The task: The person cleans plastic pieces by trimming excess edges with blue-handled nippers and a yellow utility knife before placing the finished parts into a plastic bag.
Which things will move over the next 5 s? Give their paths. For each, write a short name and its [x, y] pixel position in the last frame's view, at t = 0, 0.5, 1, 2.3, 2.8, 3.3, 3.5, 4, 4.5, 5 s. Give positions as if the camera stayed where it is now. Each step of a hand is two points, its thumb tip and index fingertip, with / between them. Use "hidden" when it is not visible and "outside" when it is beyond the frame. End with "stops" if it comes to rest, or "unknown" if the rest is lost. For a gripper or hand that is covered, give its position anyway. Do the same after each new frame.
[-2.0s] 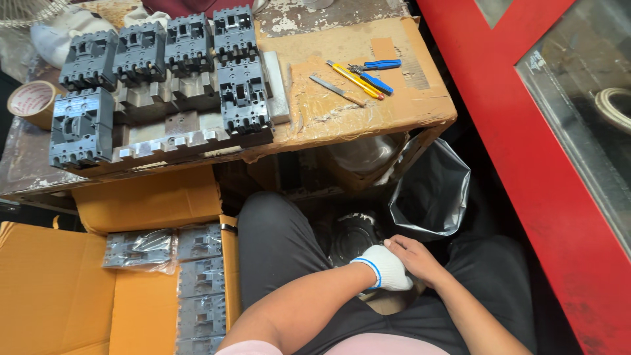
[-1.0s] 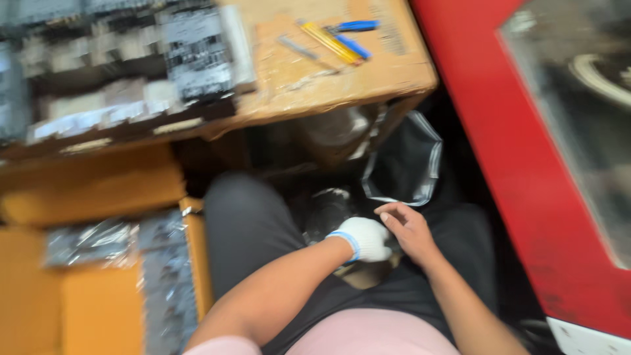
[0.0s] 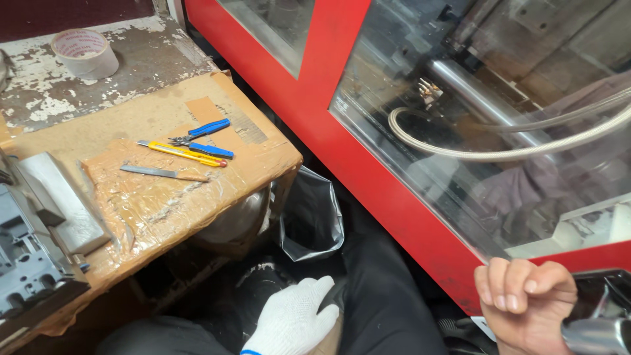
red sliding machine door with windows: [424, 133] [424, 133] [424, 133] [297, 17] [308, 2] outside outside [369, 68] [441, 158] [417, 284]
grey molded plastic housing: hidden hidden hidden hidden hidden [471, 18] [462, 46] [312, 289] [300, 288] [281, 299]
left hand: [333, 313]/[328, 292] [326, 310]/[325, 283] [315, 311]/[312, 289] [366, 87]/[359, 59] [344, 63]/[339, 40] [336, 63]/[328, 49] [339, 53]/[333, 44] [465, 167]/[453, 128] outside [300, 336]/[256, 278]
right hand: [579, 318]/[530, 297] [538, 294]/[519, 298] [514, 299]/[501, 290] [475, 97]/[488, 83] unknown

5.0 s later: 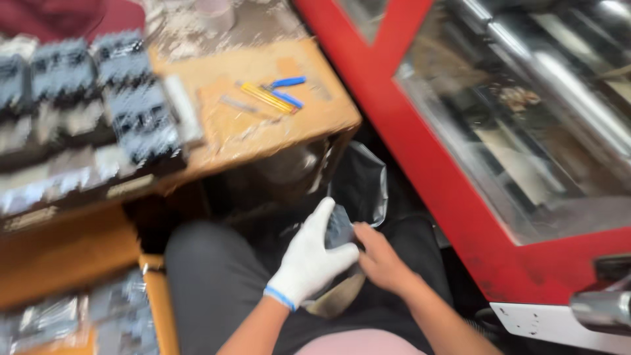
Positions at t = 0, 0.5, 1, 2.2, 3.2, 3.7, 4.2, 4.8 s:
grey molded plastic housing: [338, 229] [298, 211] [304, 216] [303, 227] [304, 226] [347, 262] [313, 216] [315, 218]
blue-handled nippers: [283, 91] [283, 91] [289, 103] [343, 254] [355, 238] [371, 219] [350, 246] [343, 259]
left hand: [350, 250]/[326, 200] [315, 216]/[290, 188] [319, 216]/[297, 187] [288, 215]/[307, 190] [282, 202]/[305, 190] [339, 234]/[350, 233] [308, 225]/[322, 201] [318, 231]/[321, 199]
right hand: [351, 249]/[347, 235] [290, 113]/[288, 83] [291, 117]/[297, 96] [337, 272]/[345, 239] [349, 257]/[345, 240] [375, 223]/[368, 219] [343, 257]/[345, 239] [340, 271]/[343, 244]

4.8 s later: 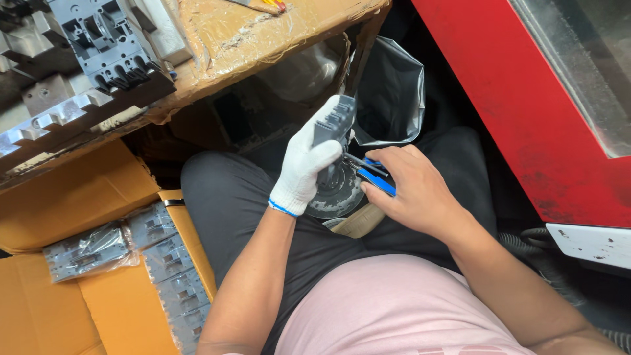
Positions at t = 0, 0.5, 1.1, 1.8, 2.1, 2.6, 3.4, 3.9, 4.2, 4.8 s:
grey molded plastic housing: [333, 128] [340, 126] [320, 122] [318, 123] [280, 96] [255, 8] outside outside outside outside
blue-handled nippers: [372, 173] [381, 163] [388, 91] outside stops
small metal file with tan handle: [256, 5] [256, 5] [256, 5] [235, 6] [306, 30] [318, 65] [308, 62] [303, 64] [281, 47] [314, 84]
left hand: [337, 145]/[340, 102] [344, 133]/[346, 101] [311, 111]/[315, 94] [317, 114]/[321, 102] [275, 88]/[266, 64] [265, 8]/outside [269, 6]/outside [270, 8]/outside [265, 6]/outside [262, 2]/outside
right hand: [368, 187]/[371, 156] [380, 177]/[371, 158] [389, 98]/[381, 90] [253, 8]/outside [323, 53]/[309, 51] [324, 66]/[317, 76] [313, 67]/[307, 74] [312, 66]/[306, 82] [281, 50]/[279, 65] [322, 89]/[318, 103]

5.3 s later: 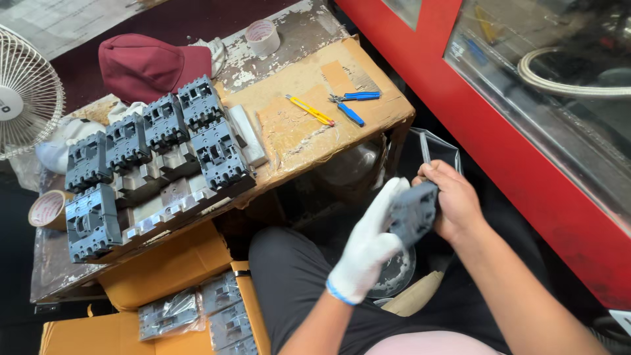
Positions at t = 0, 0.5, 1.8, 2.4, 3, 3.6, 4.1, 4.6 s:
grey molded plastic housing: [412, 213] [323, 135] [308, 122] [305, 134] [334, 219] [338, 204] [357, 220] [379, 233]
small metal file with tan handle: [426, 158] [423, 133] [328, 157] [372, 193] [306, 135] stops
yellow utility knife: [311, 110] [311, 110] [311, 110] [311, 110] [311, 110] [303, 108] [402, 202] [412, 228]
left hand: [402, 236]/[398, 181] [338, 144]/[333, 121] [312, 129]/[305, 106] [308, 135]/[299, 113] [341, 221]/[335, 217] [344, 211]/[326, 193] [339, 192]/[359, 198] [347, 201]/[371, 202]
right hand: [431, 163]/[429, 172] [419, 147]/[416, 159] [331, 156]/[330, 169] [377, 199]/[374, 207] [328, 150]/[324, 144] [315, 114]/[315, 106] [396, 198]/[387, 196] [389, 244]/[395, 230]

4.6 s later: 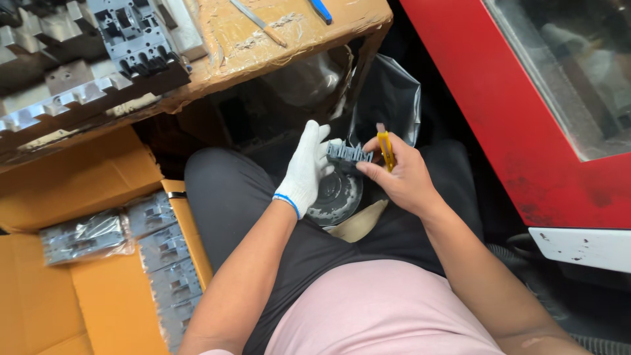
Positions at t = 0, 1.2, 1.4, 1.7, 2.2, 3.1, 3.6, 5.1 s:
grey molded plastic housing: [348, 158] [320, 148] [318, 149] [310, 141] [307, 136] [305, 145] [308, 144] [336, 147]
yellow utility knife: [386, 150] [339, 179] [333, 183] [334, 185] [338, 193] [357, 166] [352, 165] [346, 168]
left hand: [313, 121]/[339, 125] [297, 122]/[321, 124] [295, 122]/[318, 123] [297, 134]/[311, 117] [294, 135]/[304, 105] [276, 131]/[295, 119] [281, 127]/[301, 116] [320, 142]/[325, 107]
right hand: [360, 168]/[367, 152] [339, 181]/[343, 186] [333, 192]/[336, 202] [331, 196]/[334, 200] [333, 199]/[336, 192] [358, 174]/[361, 159] [355, 173]/[357, 160] [350, 180]/[363, 184]

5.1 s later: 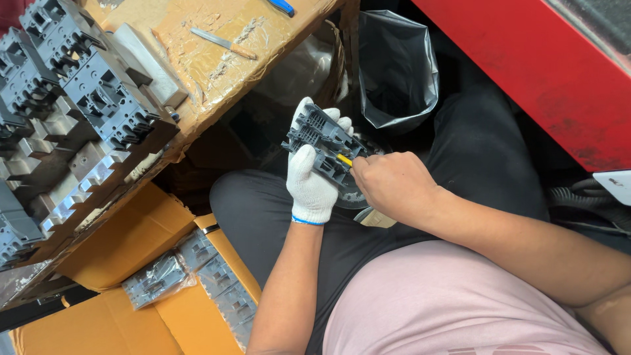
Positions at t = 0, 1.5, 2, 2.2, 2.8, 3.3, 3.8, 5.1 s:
grey molded plastic housing: [327, 146] [349, 161] [340, 154] [344, 153] [320, 150] [320, 151] [312, 152] [319, 150]
yellow utility knife: [347, 161] [419, 108] [364, 166] [361, 163] [372, 176] [351, 195] [372, 169] [386, 154]
left hand: [307, 148]/[308, 104] [333, 157]/[353, 115] [315, 150]/[328, 107] [329, 154]/[329, 108] [281, 134]/[305, 104] [286, 133]/[306, 108] [277, 135]/[299, 107] [294, 148]/[296, 103]
right hand: [353, 173]/[369, 173] [402, 119]/[395, 119] [369, 179]/[376, 172] [364, 176]/[380, 176] [368, 185]/[364, 175] [356, 199]/[356, 194] [374, 179]/[362, 161] [370, 164]/[361, 158]

